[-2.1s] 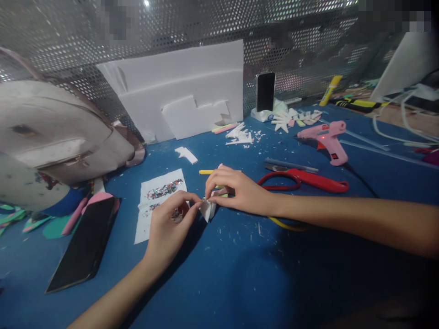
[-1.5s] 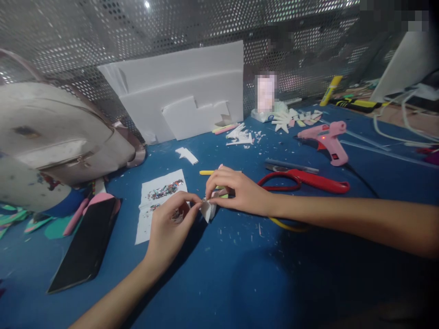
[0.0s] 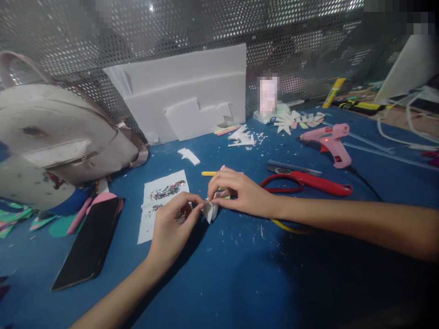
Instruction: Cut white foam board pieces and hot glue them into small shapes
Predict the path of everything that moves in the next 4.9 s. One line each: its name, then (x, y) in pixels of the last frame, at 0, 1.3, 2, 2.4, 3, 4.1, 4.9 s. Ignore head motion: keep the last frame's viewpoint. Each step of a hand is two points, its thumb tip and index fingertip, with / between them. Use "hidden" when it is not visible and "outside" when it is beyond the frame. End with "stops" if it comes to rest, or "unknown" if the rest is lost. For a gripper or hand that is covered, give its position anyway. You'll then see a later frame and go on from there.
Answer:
right hand: (213, 201)/(213, 203) (213, 208)/(212, 201) (212, 216)/(211, 202) (210, 207)/(211, 203) (213, 195)/(213, 202) (214, 201)/(212, 202) (214, 200)/(212, 201)

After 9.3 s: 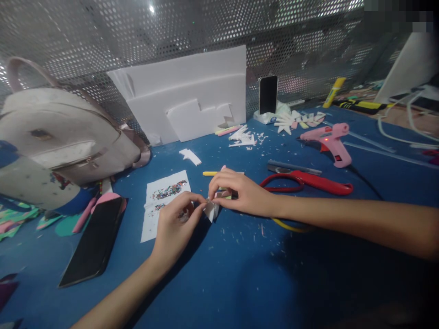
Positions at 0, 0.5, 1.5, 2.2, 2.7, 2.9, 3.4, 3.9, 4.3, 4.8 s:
right hand: (215, 199)/(214, 202) (216, 199)/(213, 199) (231, 223)/(217, 218) (231, 221)/(218, 218) (230, 225)/(220, 227) (230, 225)/(221, 228) (226, 231)/(223, 229) (223, 237)/(220, 233) stops

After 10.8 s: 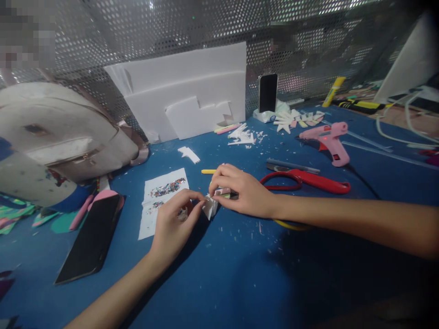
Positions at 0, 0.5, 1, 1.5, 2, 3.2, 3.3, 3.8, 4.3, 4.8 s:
right hand: (217, 195)/(213, 198) (216, 195)/(214, 197) (216, 196)/(213, 198) (216, 194)/(214, 197) (216, 192)/(215, 194) (215, 190)/(217, 192) (216, 188)/(217, 191) (216, 183)/(218, 187) (218, 176)/(219, 177) (236, 148)/(241, 150)

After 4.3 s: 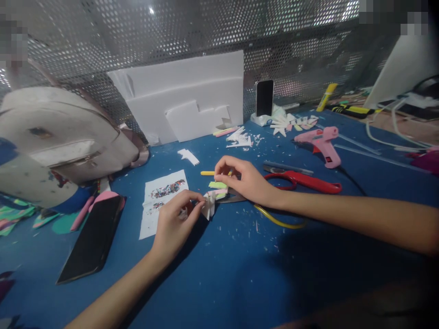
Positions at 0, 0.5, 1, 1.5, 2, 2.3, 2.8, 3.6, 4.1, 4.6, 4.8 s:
right hand: (217, 177)/(218, 178) (233, 151)/(238, 153) (265, 173)/(272, 170) (250, 186)/(249, 187) (229, 195)/(231, 195) (226, 196)/(230, 195) (225, 192)/(226, 192) (229, 193)/(230, 190) (226, 192)/(231, 191) (228, 187)/(225, 188) (228, 186)/(228, 187)

